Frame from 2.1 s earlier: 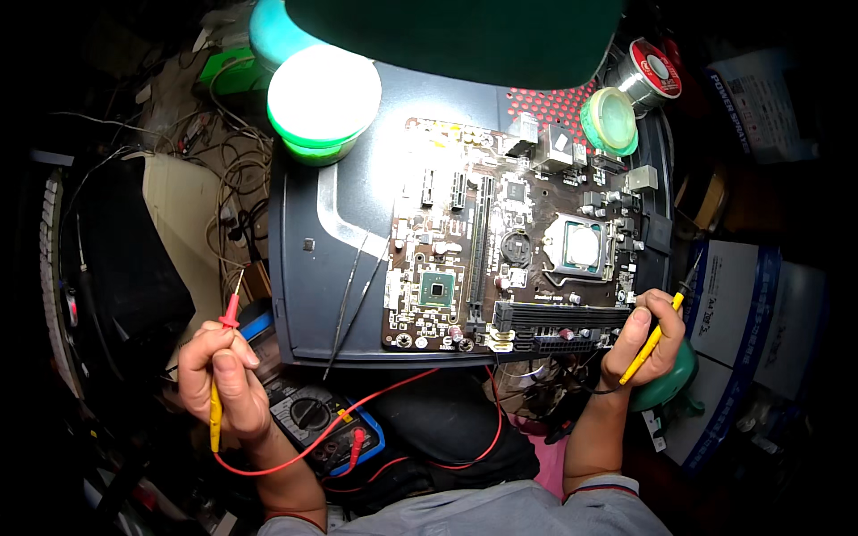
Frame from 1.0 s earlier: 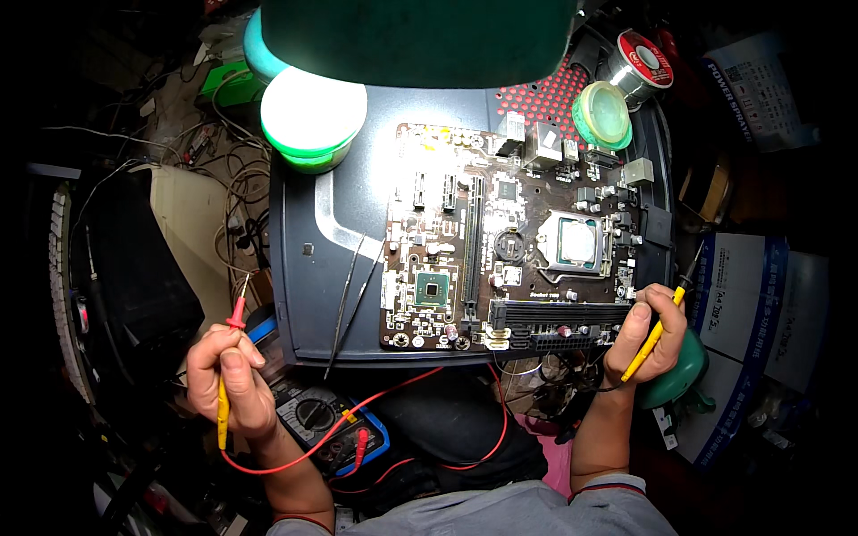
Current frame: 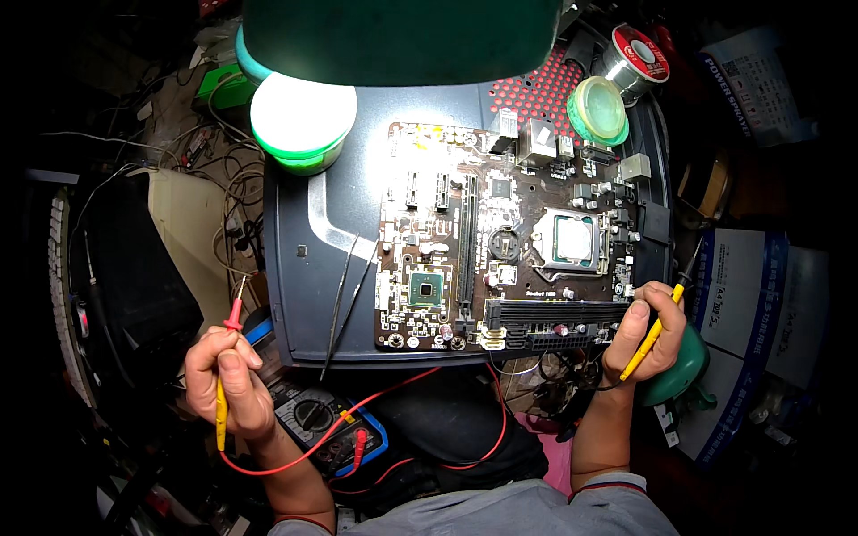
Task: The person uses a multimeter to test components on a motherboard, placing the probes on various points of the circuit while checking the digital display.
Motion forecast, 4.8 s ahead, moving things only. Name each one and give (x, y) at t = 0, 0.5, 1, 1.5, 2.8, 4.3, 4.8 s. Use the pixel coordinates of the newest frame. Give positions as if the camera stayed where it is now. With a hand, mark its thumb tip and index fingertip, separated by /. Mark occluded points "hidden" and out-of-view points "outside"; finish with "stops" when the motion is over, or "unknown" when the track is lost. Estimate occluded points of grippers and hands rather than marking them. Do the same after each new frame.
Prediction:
black-tipped yellow test probe: (661, 319) (661, 318) (661, 317) (661, 318) (660, 313) (526, 336) (680, 328)
right hand: (638, 302)/(649, 289) (638, 302)/(651, 287) (640, 302)/(650, 288) (639, 303)/(650, 289) (634, 297)/(648, 283) (485, 327)/(488, 302) (637, 320)/(656, 298)

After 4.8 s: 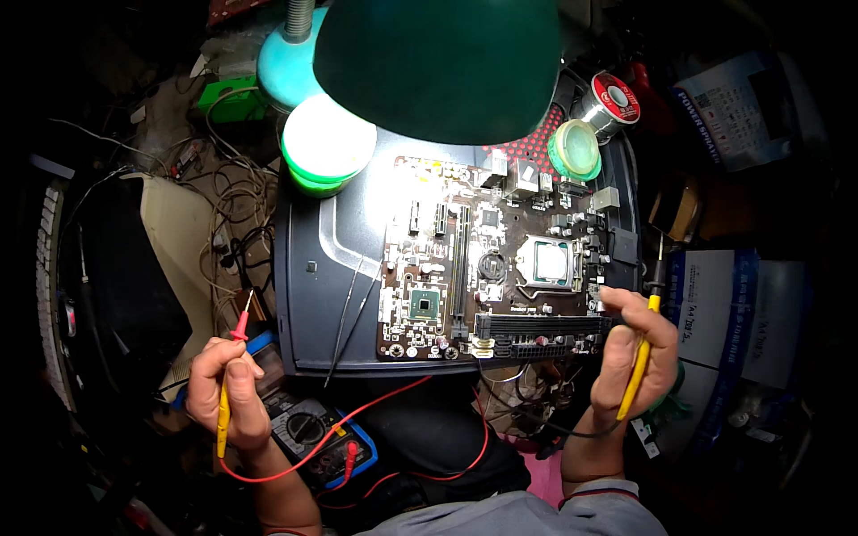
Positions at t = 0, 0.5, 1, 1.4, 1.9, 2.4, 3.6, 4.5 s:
red-tipped yellow test probe: (229, 375) (225, 371) (224, 368) (222, 366) stops
black-tipped yellow test probe: (648, 335) (638, 332) (626, 330) (637, 333) (637, 334) (633, 334) (634, 334) (555, 372)
left hand: (233, 365)/(236, 342) (231, 361)/(226, 336) (231, 356)/(221, 330) stops
right hand: (609, 330)/(625, 310) (619, 322)/(620, 306) (595, 318)/(606, 305) (609, 322)/(619, 309) (608, 326)/(620, 313) (605, 325)/(616, 312) (619, 323)/(625, 300) (519, 351)/(532, 327)

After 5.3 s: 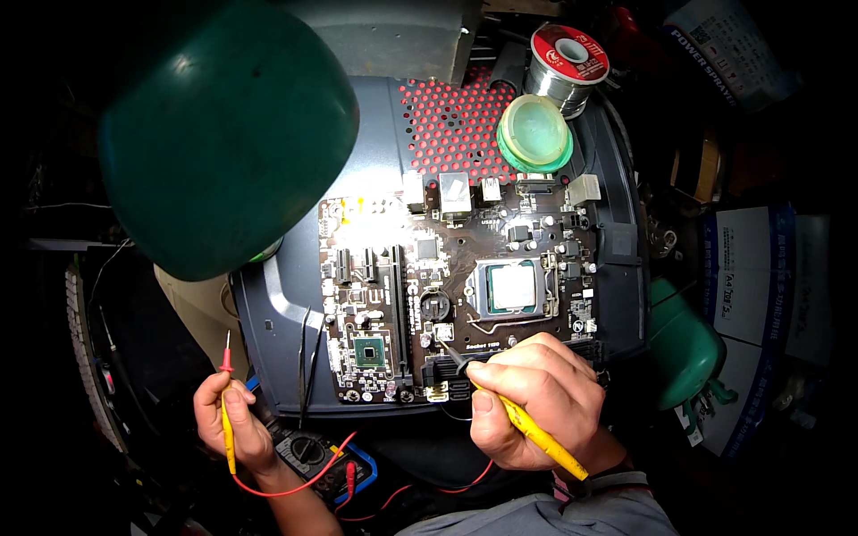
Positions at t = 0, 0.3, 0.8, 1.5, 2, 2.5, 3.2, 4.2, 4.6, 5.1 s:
red-tipped yellow test probe: (225, 406) (225, 407) (235, 421) (444, 278) (479, 253) (471, 252) (393, 269) (404, 264) (411, 259) (379, 276)
black-tipped yellow test probe: (515, 411) (514, 410) (525, 390) (549, 357) (574, 341) (571, 336) (528, 361) (539, 352) (545, 349) (520, 361)
right hand: (478, 388)/(484, 363) (480, 382)/(483, 363) (490, 360)/(487, 352) (501, 330)/(506, 324) (517, 313)/(521, 310) (513, 312)/(521, 310) (485, 337)/(489, 337) (495, 329)/(495, 324) (497, 327)/(496, 317) (477, 342)/(485, 339)

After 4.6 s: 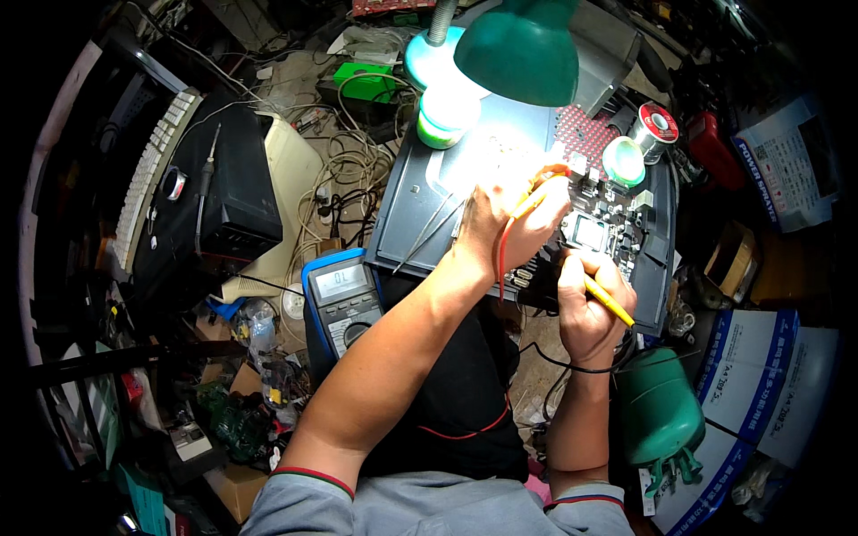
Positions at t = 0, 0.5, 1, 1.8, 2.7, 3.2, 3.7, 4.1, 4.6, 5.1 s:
red-tipped yellow test probe: (536, 196) (517, 193) (514, 194) (525, 199) (527, 198) (515, 195) (510, 196) (511, 197) (526, 200) (520, 199)
black-tipped yellow test probe: (598, 292) (582, 290) (575, 290) (591, 288) (596, 285) (592, 286) (580, 285) (578, 281) (606, 279) (604, 265)
left hand: (552, 193)/(558, 186) (548, 187)/(552, 170) (547, 183)/(551, 163) (549, 193)/(552, 186) (550, 200)/(550, 195) (545, 194)/(550, 181) (544, 184)/(549, 163) (545, 185)/(548, 164) (553, 198)/(553, 194) (549, 188)/(557, 167)
right hand: (572, 263)/(574, 257) (560, 263)/(567, 260) (554, 264)/(562, 257) (566, 261)/(571, 256) (570, 256)/(570, 251) (568, 257)/(572, 258) (557, 261)/(565, 257) (556, 259)/(564, 255) (571, 250)/(572, 250) (577, 238)/(576, 245)

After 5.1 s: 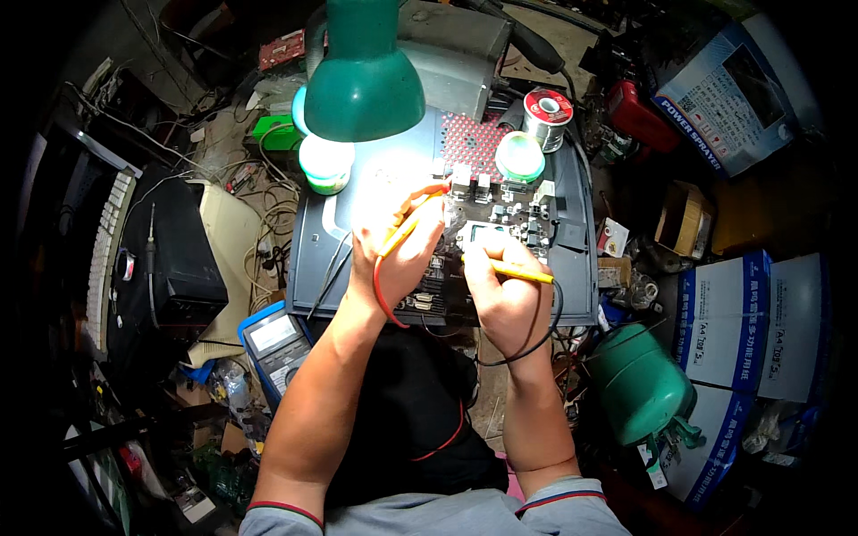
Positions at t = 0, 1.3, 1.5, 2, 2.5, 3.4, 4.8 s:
red-tipped yellow test probe: (409, 225) (424, 218) (423, 219) (469, 287) (409, 402) (645, 344) (570, 222)
black-tipped yellow test probe: (509, 269) (517, 262) (517, 262) (541, 335) (436, 406) (652, 350) (553, 230)
blue digital multimeter: (279, 351) (279, 351) (279, 351) (279, 351) (279, 351) (290, 393) (380, 242)
left hand: (436, 206)/(441, 184) (445, 207)/(448, 189) (445, 207)/(449, 188) (466, 286)/(465, 248) (403, 448)/(397, 381) (265, 388)/(276, 352) (369, 235)/(349, 221)
right hand: (473, 249)/(477, 256) (477, 245)/(482, 252) (480, 246)/(484, 251) (515, 311)/(513, 285) (403, 423)/(400, 414) (622, 336)/(633, 317) (569, 234)/(547, 207)

